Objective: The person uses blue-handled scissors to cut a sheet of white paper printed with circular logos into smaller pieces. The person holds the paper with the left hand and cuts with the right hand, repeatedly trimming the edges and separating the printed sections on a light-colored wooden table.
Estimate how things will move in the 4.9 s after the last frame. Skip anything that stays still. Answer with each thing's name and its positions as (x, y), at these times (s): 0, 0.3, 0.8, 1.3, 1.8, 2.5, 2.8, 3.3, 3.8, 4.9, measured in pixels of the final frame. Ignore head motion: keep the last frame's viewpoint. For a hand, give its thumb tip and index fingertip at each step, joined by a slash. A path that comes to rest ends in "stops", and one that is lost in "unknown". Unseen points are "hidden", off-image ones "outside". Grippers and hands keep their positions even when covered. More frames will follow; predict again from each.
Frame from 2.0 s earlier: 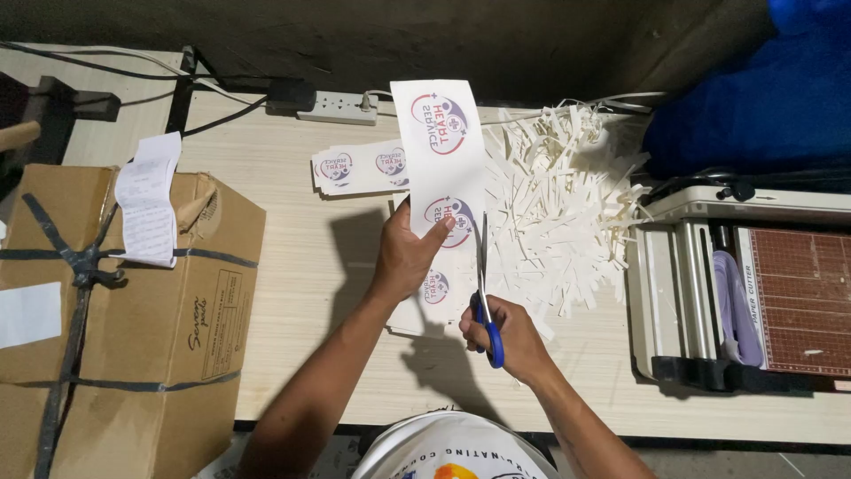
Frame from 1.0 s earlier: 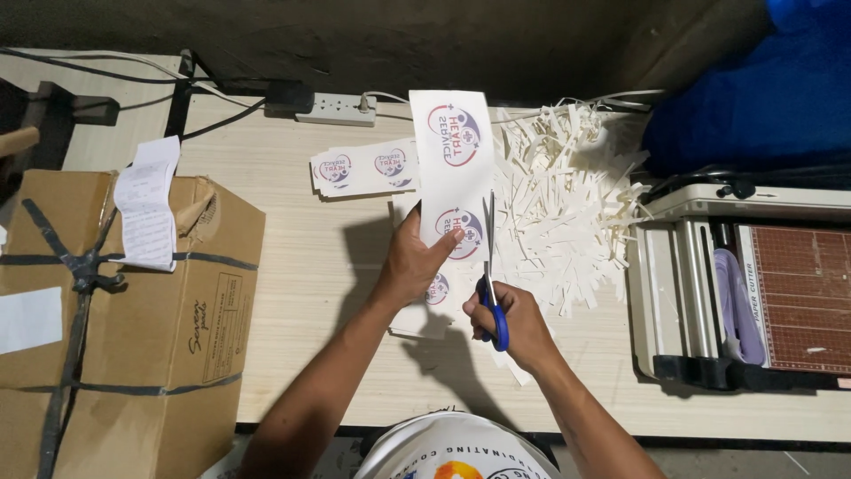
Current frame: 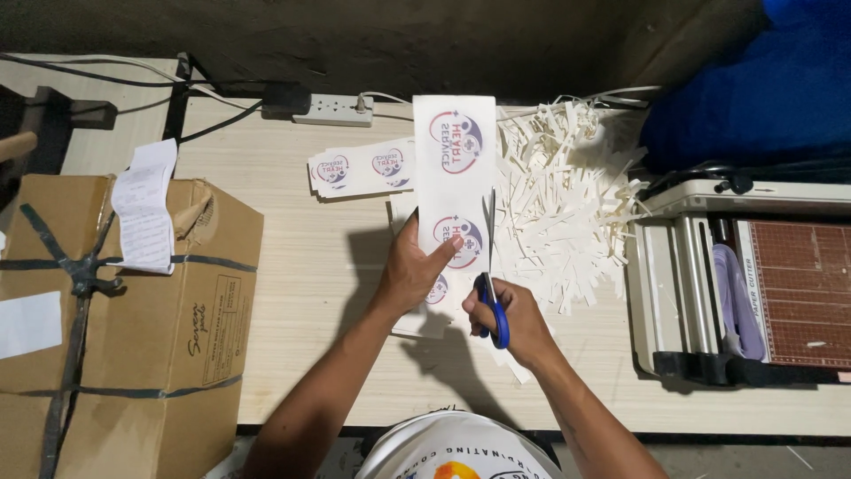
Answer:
blue-handled scissors: (491, 279) (498, 267) (500, 266) (506, 253) (515, 244) (598, 199) (591, 213) (566, 230) (490, 265) (477, 290)
white paper sheet with two logos: (456, 190) (466, 202) (466, 204) (473, 217) (479, 226) (490, 260) (475, 234) (457, 227) (400, 229) (390, 222)
left hand: (462, 239)/(456, 212) (469, 251)/(462, 223) (470, 254)/(465, 228) (472, 267)/(469, 244) (482, 278)/(473, 250) (465, 301)/(461, 254) (395, 219)/(417, 203) (403, 255)/(428, 228) (455, 237)/(449, 231) (456, 226)/(452, 216)
right hand: (464, 302)/(469, 309) (470, 288)/(473, 296) (470, 288)/(475, 300) (477, 271)/(475, 282) (485, 264)/(481, 268) (547, 227)/(553, 224) (543, 239)/(545, 238) (521, 248)/(521, 253) (460, 290)/(463, 287) (455, 313)/(464, 325)

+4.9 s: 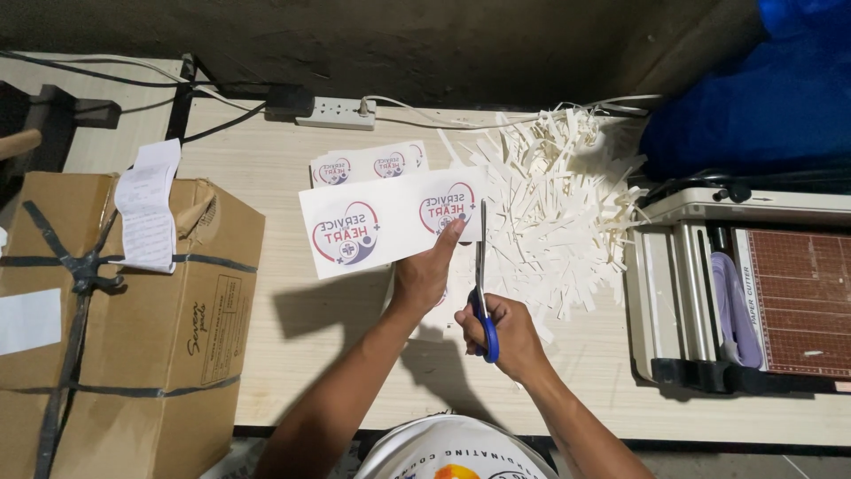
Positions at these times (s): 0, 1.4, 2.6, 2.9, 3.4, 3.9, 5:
blue-handled scissors: (480, 290) (493, 283) (516, 259) (484, 303) (485, 296) (485, 294) (491, 283)
white paper sheet with two logos: (395, 221) (409, 219) (448, 190) (438, 162) (444, 164) (446, 163) (464, 179)
left hand: (461, 226)/(456, 216) (469, 238)/(464, 227) (465, 239)/(458, 226) (456, 220)/(446, 204) (463, 221)/(457, 204) (465, 222)/(456, 203) (471, 241)/(464, 217)
right hand: (457, 313)/(466, 325) (470, 310)/(475, 319) (486, 288)/(489, 282) (462, 330)/(467, 327) (463, 322)/(468, 326) (464, 319)/(472, 331) (466, 308)/(476, 318)

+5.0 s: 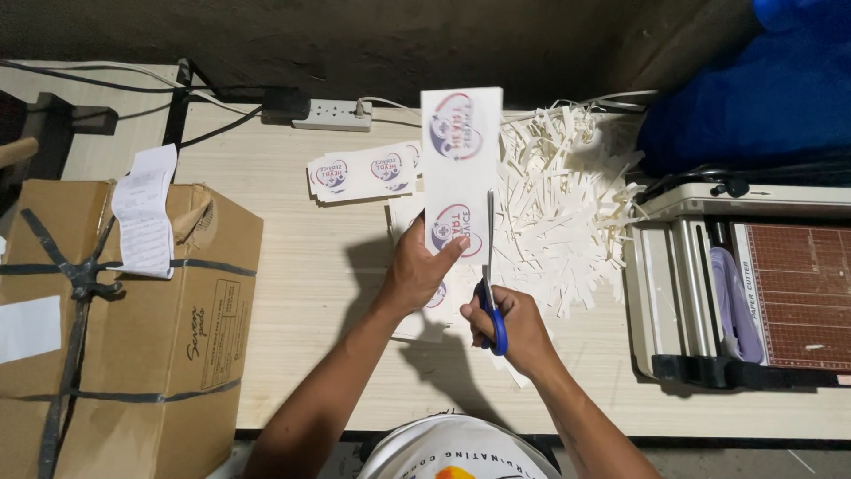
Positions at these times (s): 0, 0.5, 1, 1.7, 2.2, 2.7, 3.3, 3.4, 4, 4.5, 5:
blue-handled scissors: (488, 282) (498, 270) (506, 256) (517, 246) (520, 244) (507, 276) (522, 249) (515, 254) (492, 280) (475, 296) (469, 298)
white paper sheet with two logos: (459, 178) (471, 194) (476, 210) (485, 223) (488, 227) (457, 269) (396, 215) (375, 195) (356, 166) (356, 175) (356, 175)
left hand: (467, 241)/(460, 216) (475, 253)/(467, 229) (478, 270)/(473, 245) (483, 284)/(480, 257) (489, 285)/(482, 259) (436, 238)/(441, 233) (354, 231)/(356, 224) (341, 214)/(344, 208) (337, 195)/(317, 190) (422, 273)/(397, 253) (418, 266)/(394, 249)
right hand: (463, 307)/(473, 318) (470, 292)/(479, 306) (478, 277)/(478, 285) (487, 269)/(482, 270) (490, 265)/(488, 269) (489, 315)/(495, 313) (499, 270)/(502, 275) (494, 274)/(496, 281) (469, 299)/(480, 309) (457, 318)/(469, 326) (453, 322)/(465, 329)

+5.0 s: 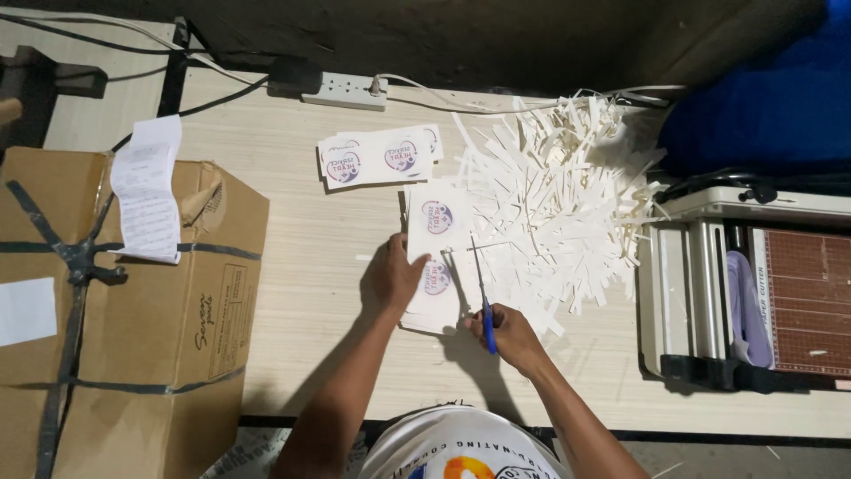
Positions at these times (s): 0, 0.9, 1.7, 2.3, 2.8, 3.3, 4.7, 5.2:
blue-handled scissors: (483, 297) (534, 253) (491, 323) (515, 352) (545, 385) (585, 382) (623, 274) (596, 290)
white paper sheet with two logos: (435, 249) (426, 251) (405, 228) (422, 270) (461, 317) (498, 339) (514, 282) (527, 257)
left hand: (430, 261)/(405, 242) (458, 279)/(453, 263) (469, 246)/(455, 231) (501, 295)/(493, 275) (539, 355)/(530, 331) (580, 373)/(567, 350) (567, 322)/(553, 300) (533, 280)/(518, 267)
right hand: (466, 321)/(478, 328) (501, 276)/(503, 277) (464, 352)/(472, 343) (488, 377)/(493, 383) (515, 413)/(520, 421) (558, 412)/(564, 420) (587, 297)/(586, 298) (562, 314)/(558, 315)

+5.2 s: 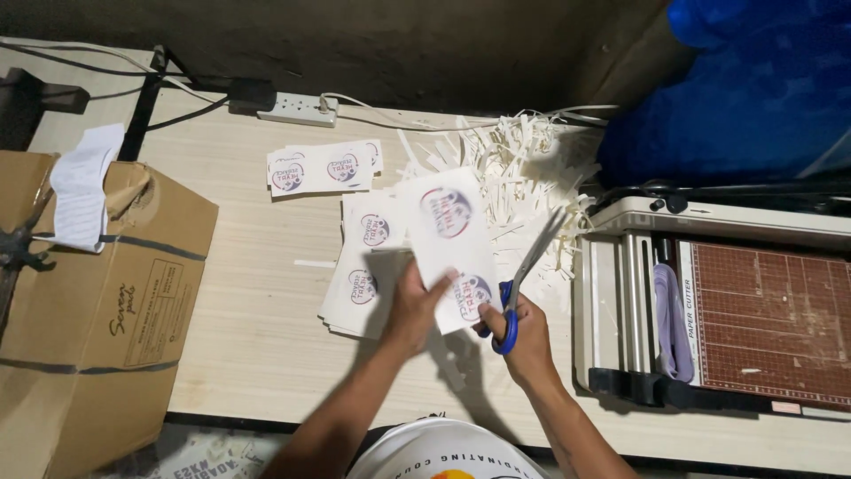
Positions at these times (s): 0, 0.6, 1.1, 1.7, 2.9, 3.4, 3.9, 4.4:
blue-handled scissors: (516, 285) (475, 321) (474, 321) (477, 320) (479, 309) (487, 300) (490, 295) (496, 280)
white paper sheet with two logos: (455, 253) (422, 196) (432, 201) (435, 204) (445, 215) (454, 239) (456, 242) (463, 252)
left hand: (449, 271)/(443, 260) (437, 248)/(428, 236) (444, 252)/(437, 239) (446, 253)/(437, 238) (452, 271)/(446, 255) (458, 291)/(454, 271) (461, 294)/(457, 281) (464, 305)/(465, 291)
right hand: (481, 306)/(481, 309) (455, 353)/(460, 349) (453, 348)/(459, 352) (452, 344)/(463, 355) (456, 331)/(467, 343) (460, 321)/(465, 331) (461, 322)/(470, 334) (469, 305)/(467, 310)

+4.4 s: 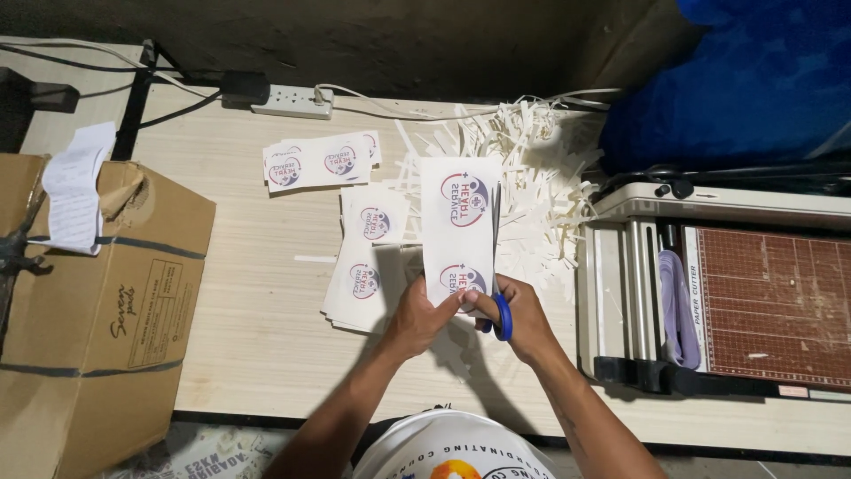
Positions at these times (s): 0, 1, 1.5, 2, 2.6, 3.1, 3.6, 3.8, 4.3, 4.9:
blue-handled scissors: (495, 266) (501, 254) (571, 219) (522, 244) (473, 303) (475, 295) (476, 293) (483, 283) stops
white paper sheet with two logos: (460, 239) (467, 254) (468, 269) (416, 267) (386, 234) (390, 232) (394, 231) (404, 241) stops
left hand: (463, 293)/(463, 279) (468, 304)/(463, 281) (432, 304)/(420, 265) (468, 280)/(467, 265) (447, 233)/(445, 223) (453, 233)/(451, 224) (457, 235)/(455, 227) (466, 245)/(461, 237) (467, 248)/(462, 244) (469, 252)/(464, 247)
right hand: (468, 292)/(466, 297) (473, 279)/(475, 292) (526, 250)/(533, 248) (486, 272)/(491, 275) (450, 332)/(456, 331) (455, 321)/(460, 330) (452, 320)/(462, 330) (458, 308)/(465, 317) (458, 307)/(469, 319) (461, 304)/(472, 316)

